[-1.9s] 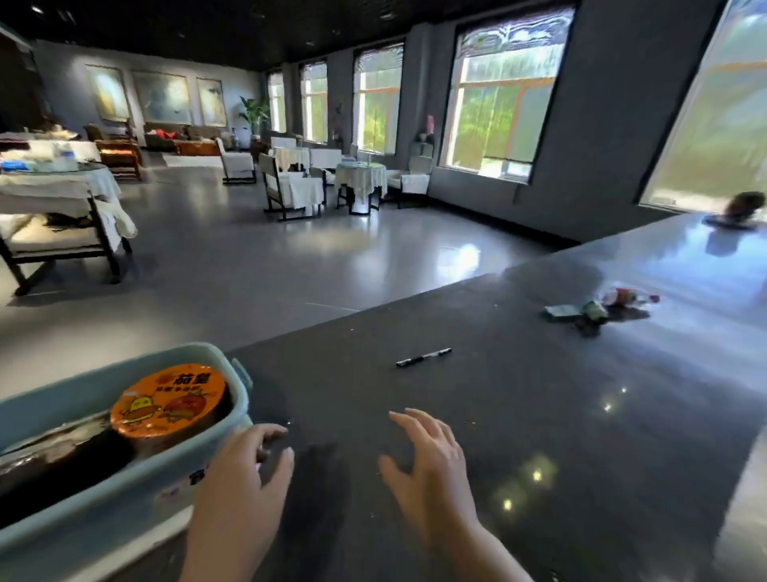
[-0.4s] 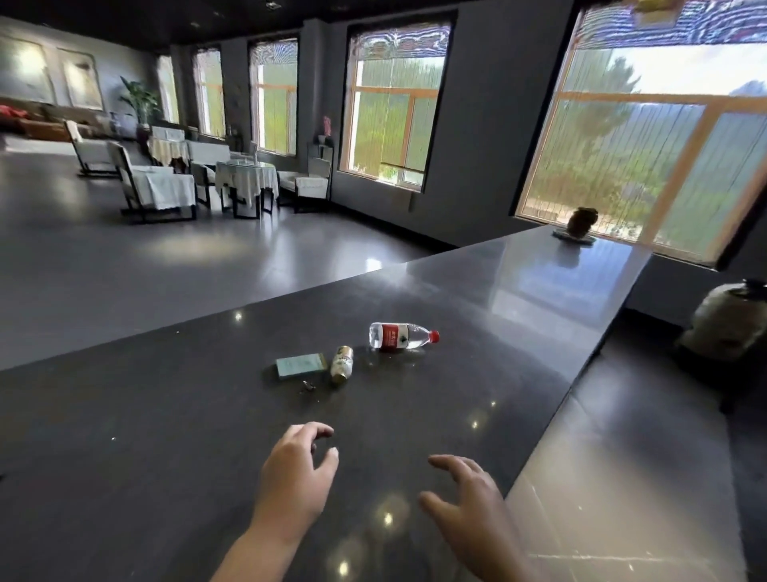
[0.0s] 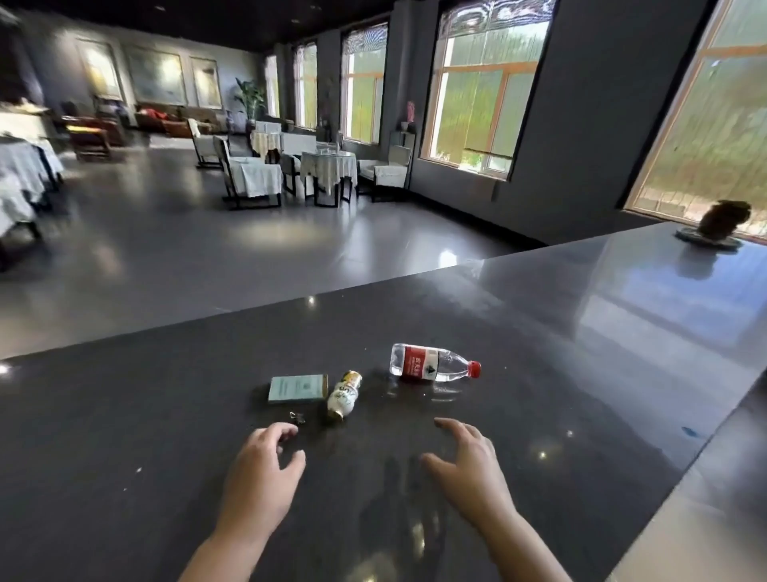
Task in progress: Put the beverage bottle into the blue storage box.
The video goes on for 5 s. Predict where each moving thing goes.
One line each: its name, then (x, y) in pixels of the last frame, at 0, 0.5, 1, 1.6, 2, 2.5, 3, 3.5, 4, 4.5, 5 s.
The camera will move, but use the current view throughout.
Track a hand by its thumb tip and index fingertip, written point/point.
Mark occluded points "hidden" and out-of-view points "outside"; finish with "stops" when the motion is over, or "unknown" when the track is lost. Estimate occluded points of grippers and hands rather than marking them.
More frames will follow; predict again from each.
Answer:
clear water bottle with red cap and label: (433, 364) (433, 364) (410, 365) (397, 397) (385, 419) outside hidden hidden hidden hidden hidden
small white drink bottle with gold cap: (344, 395) (344, 395) (344, 402) (323, 464) (310, 493) hidden hidden hidden hidden hidden hidden
left hand: (301, 453)/(300, 432) (365, 413)/(343, 382) (361, 403)/(343, 389) (344, 470)/(327, 448) (337, 499)/(307, 481) unknown
right hand: (426, 451)/(436, 413) (435, 376)/(455, 339) (415, 385)/(431, 363) (379, 405)/(389, 366) (364, 435)/(395, 393) outside unknown

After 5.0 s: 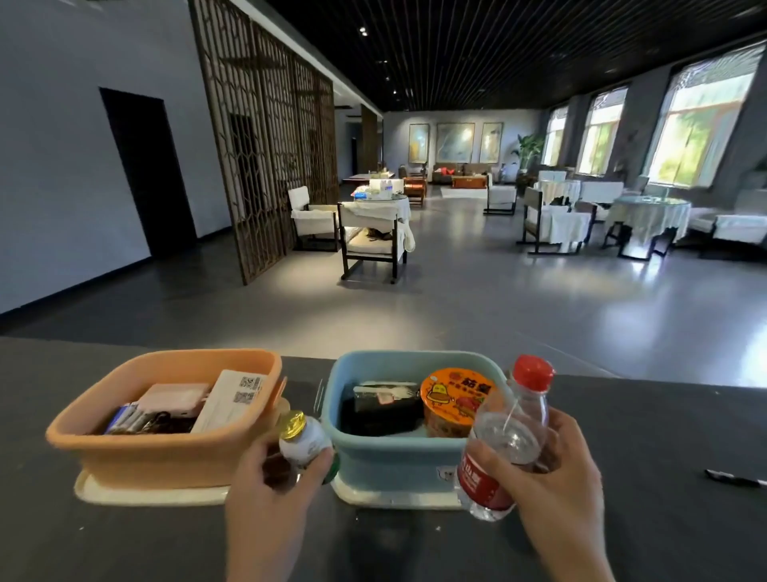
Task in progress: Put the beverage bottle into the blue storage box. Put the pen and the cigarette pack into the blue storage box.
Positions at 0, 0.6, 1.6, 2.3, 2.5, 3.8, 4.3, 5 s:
clear water bottle with red cap and label: (505, 439) (421, 383) (396, 415) (399, 436) (407, 434) (407, 434) hidden hidden
small white drink bottle with gold cap: (306, 445) (371, 407) hidden (365, 406) hidden hidden hidden hidden
left hand: (336, 458)/(306, 431) (380, 412)/(371, 405) (367, 403)/(363, 407) (370, 402)/(367, 399) (375, 408)/(370, 398) outside outside outside
right hand: (471, 469)/(514, 416) (394, 392)/(425, 359) (377, 398)/(395, 397) (426, 397)/(414, 405) (422, 413)/(407, 399) outside outside outside

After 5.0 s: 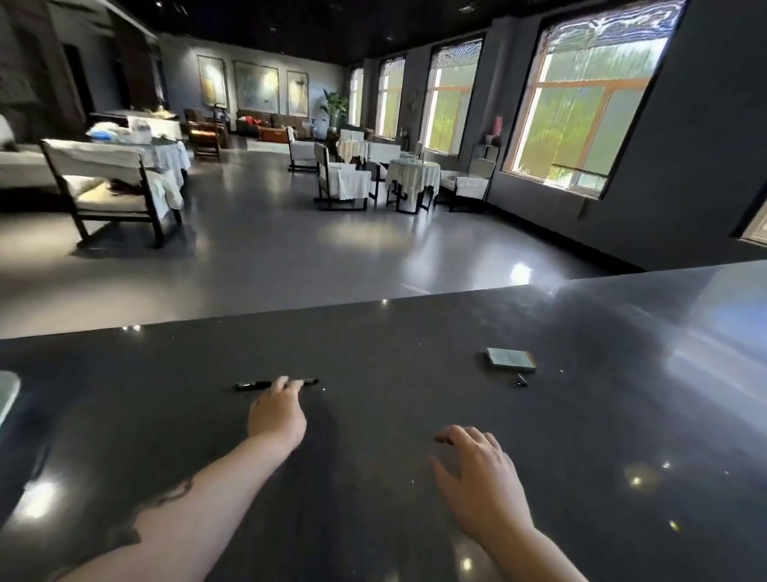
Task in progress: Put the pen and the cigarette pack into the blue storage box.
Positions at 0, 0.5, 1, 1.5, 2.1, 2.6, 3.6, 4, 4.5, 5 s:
black pen: (277, 384) (320, 387) (450, 380) (443, 379) (447, 390) (312, 510) hidden hidden outside outside
pale green cigarette pack: (511, 359) (511, 359) (511, 359) (502, 357) (506, 370) (418, 440) hidden outside outside outside
small binder clip: (520, 382) (520, 382) (520, 382) (512, 358) (510, 370) (418, 439) hidden outside outside outside
left hand: (292, 405)/(300, 379) (311, 400)/(309, 399) (454, 390)/(454, 392) (447, 394)/(449, 391) (452, 405)/(455, 400) (322, 532)/(326, 533) unknown
right hand: (430, 448)/(431, 432) (477, 418)/(477, 408) (517, 382)/(514, 364) (503, 356)/(503, 351) (498, 379)/(494, 360) (411, 471)/(398, 434) unknown

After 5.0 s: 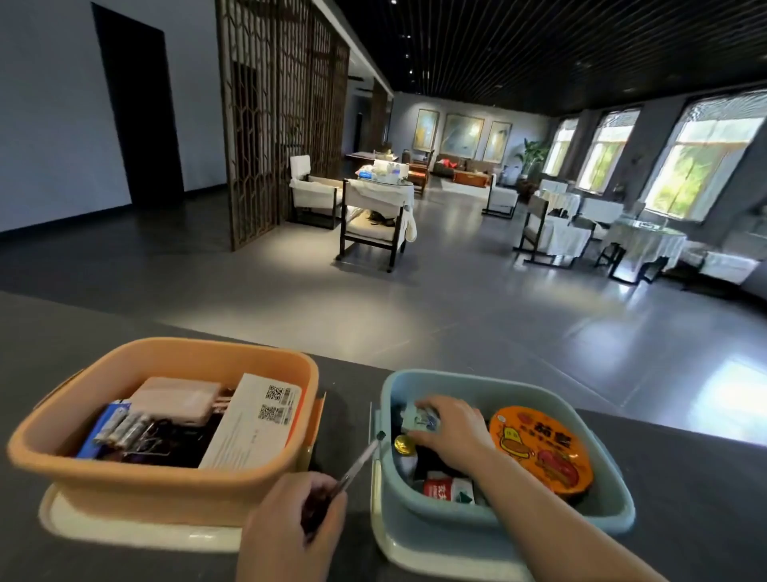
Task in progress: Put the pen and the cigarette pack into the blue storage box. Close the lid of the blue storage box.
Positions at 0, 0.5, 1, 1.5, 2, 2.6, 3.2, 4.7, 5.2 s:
black pen: (349, 476) (446, 425) (477, 445) (467, 456) (484, 476) (505, 500) (505, 500) (505, 500) hidden
pale green cigarette pack: (419, 419) (477, 460) stops
blue storage box: (501, 468) (501, 468) (501, 468) (501, 468) (486, 469) (545, 519) outside outside outside
cream lid with blue handle: (461, 560) (461, 560) (461, 560) (461, 560) (461, 560) (461, 560) (461, 560) (477, 451) (624, 433)
left hand: (354, 511)/(346, 505) (443, 438)/(438, 431) (467, 450)/(464, 447) (459, 441)/(462, 440) (398, 432)/(391, 405) (413, 469)/(422, 427) outside (382, 441)/(378, 445) (472, 421)/(484, 403)
right hand: (404, 428)/(417, 403) (484, 427)/(485, 399) (536, 485)/(537, 457) (534, 484)/(534, 459) (583, 449)/(593, 438) (678, 489)/(680, 465) outside outside outside

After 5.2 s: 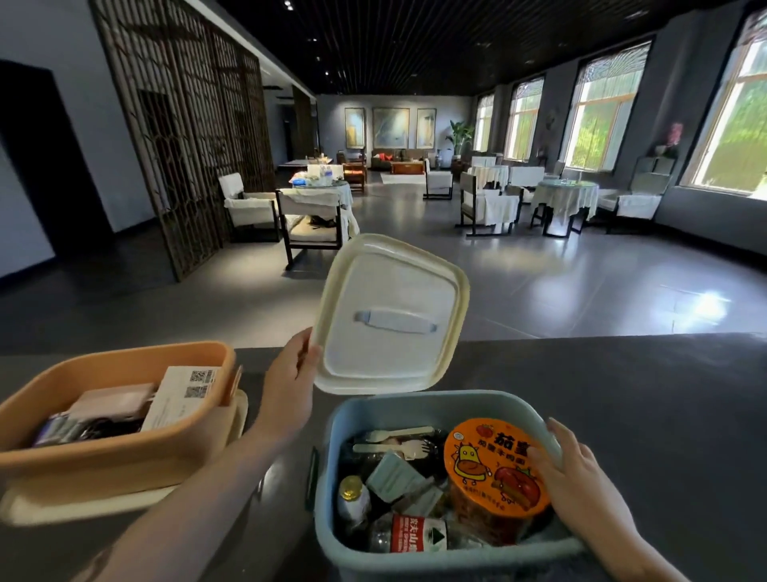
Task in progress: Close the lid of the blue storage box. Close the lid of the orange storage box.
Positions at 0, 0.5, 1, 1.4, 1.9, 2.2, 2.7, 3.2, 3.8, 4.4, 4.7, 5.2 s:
cream lid with blue handle: (391, 317) (434, 453) (439, 463) (441, 477) (449, 473) stops
left hand: (320, 343)/(329, 329) (341, 460)/(348, 456) (344, 444)/(352, 415) (352, 413)/(368, 393) (492, 470)/(468, 417) (492, 470)/(470, 417) (478, 457)/(461, 414) (349, 464)/(319, 450) (337, 463)/(311, 437) (344, 473)/(323, 436) (267, 509)/(265, 464) (28, 476)/(43, 437)
right hand: (532, 442)/(547, 414) (538, 377)/(536, 368) (516, 429)/(548, 396) (530, 486)/(573, 460) (529, 478)/(550, 457) (529, 474)/(559, 442) (533, 469)/(557, 431) (380, 480)/(380, 429) (380, 479)/(382, 429) (380, 479)/(382, 430) (393, 478)/(398, 440) (198, 452)/(225, 405)

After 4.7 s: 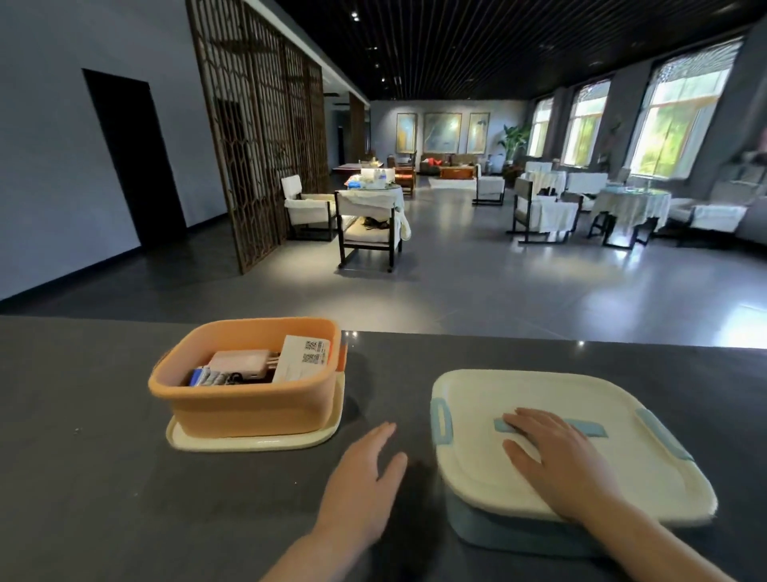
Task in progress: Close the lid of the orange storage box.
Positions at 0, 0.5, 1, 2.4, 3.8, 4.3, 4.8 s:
orange storage box: (249, 377) (249, 377) (255, 375) (185, 539) (260, 448) stops
cream lid with orange handle: (256, 440) (256, 440) (256, 440) (256, 440) (251, 385) (125, 423) (92, 434)
left hand: (403, 448)/(395, 414) (214, 402)/(219, 375) (171, 360)/(168, 346) (30, 533)/(41, 495) (181, 423)/(197, 411) outside/(18, 446) outside
right hand: (507, 439)/(505, 410) (340, 398)/(356, 364) (304, 361)/(335, 333) (297, 472)/(323, 449) (178, 371)/(199, 349) (126, 397)/(151, 374) (102, 428)/(158, 396)

